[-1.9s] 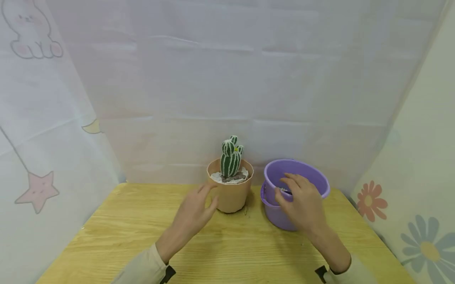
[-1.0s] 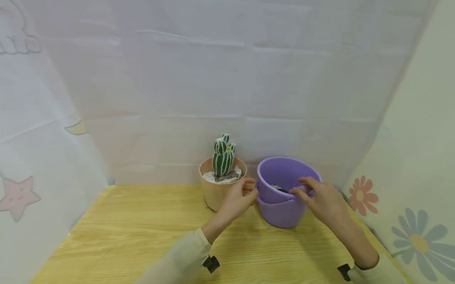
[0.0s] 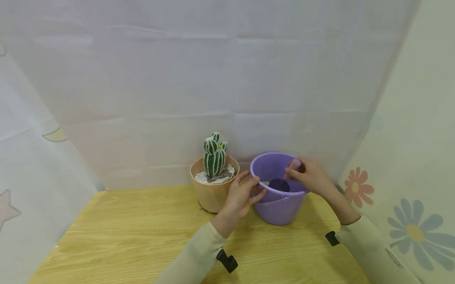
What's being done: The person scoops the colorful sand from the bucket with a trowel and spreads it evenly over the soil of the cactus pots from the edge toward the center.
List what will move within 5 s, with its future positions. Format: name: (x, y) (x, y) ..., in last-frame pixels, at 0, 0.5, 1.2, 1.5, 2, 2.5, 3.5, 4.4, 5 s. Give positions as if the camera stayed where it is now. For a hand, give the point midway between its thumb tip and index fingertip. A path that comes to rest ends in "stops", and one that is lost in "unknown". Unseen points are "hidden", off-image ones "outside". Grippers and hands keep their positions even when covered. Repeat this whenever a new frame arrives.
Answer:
purple trowel with pink handle: (285, 179) (287, 165) (288, 169) (287, 170) (287, 170) (290, 173) (287, 181) (291, 176) (300, 171)
right hand: (282, 171) (284, 153) (282, 161) (280, 161) (281, 163) (285, 170) (287, 170) (300, 167) (315, 168)

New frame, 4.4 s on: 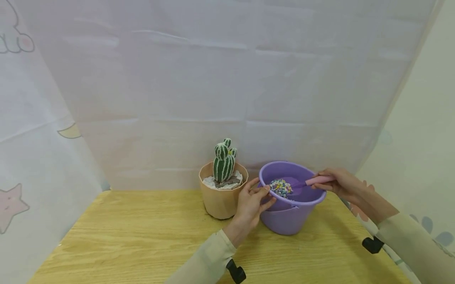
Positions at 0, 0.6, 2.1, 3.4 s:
purple trowel with pink handle: (300, 185) (310, 181) (313, 181) (296, 179)
left hand: (259, 182) (259, 182) (257, 186) (205, 167)
right hand: (309, 177) (325, 178) (329, 175) (310, 175)

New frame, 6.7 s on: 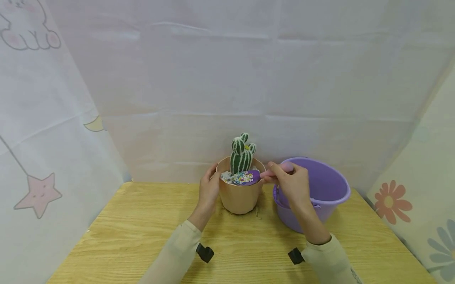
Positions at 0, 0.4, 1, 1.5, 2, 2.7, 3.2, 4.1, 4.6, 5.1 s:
purple trowel with pink handle: (259, 176) (261, 175) (268, 171) (274, 166) (280, 162) (310, 168) (329, 180) (330, 182) (327, 185) (325, 187)
left hand: (212, 166) (212, 166) (212, 166) (212, 166) (211, 167) (226, 166) (270, 188) (277, 182) stops
right hand: (263, 168) (266, 166) (271, 163) (276, 160) (282, 158) (313, 166) (330, 176) (323, 173) (322, 179) (321, 181)

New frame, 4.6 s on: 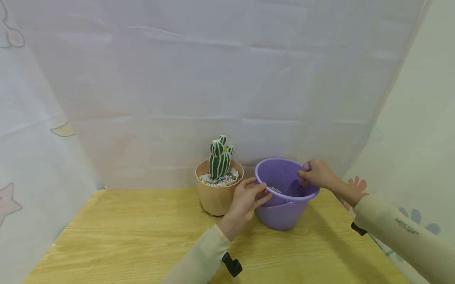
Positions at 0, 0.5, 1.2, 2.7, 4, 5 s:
purple trowel with pink handle: (300, 183) (299, 184) (298, 188) (290, 188) (292, 185) (297, 178)
right hand: (296, 177) (295, 179) (295, 183) (289, 183) (300, 180) (309, 175)

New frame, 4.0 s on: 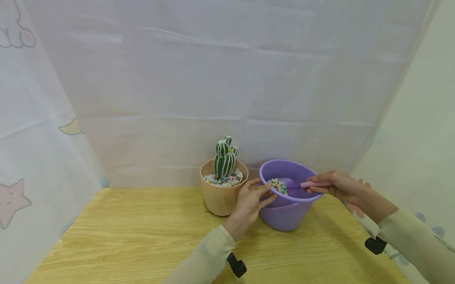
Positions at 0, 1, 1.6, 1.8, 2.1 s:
purple trowel with pink handle: (296, 186) (302, 179) stops
right hand: (304, 181) (313, 176) stops

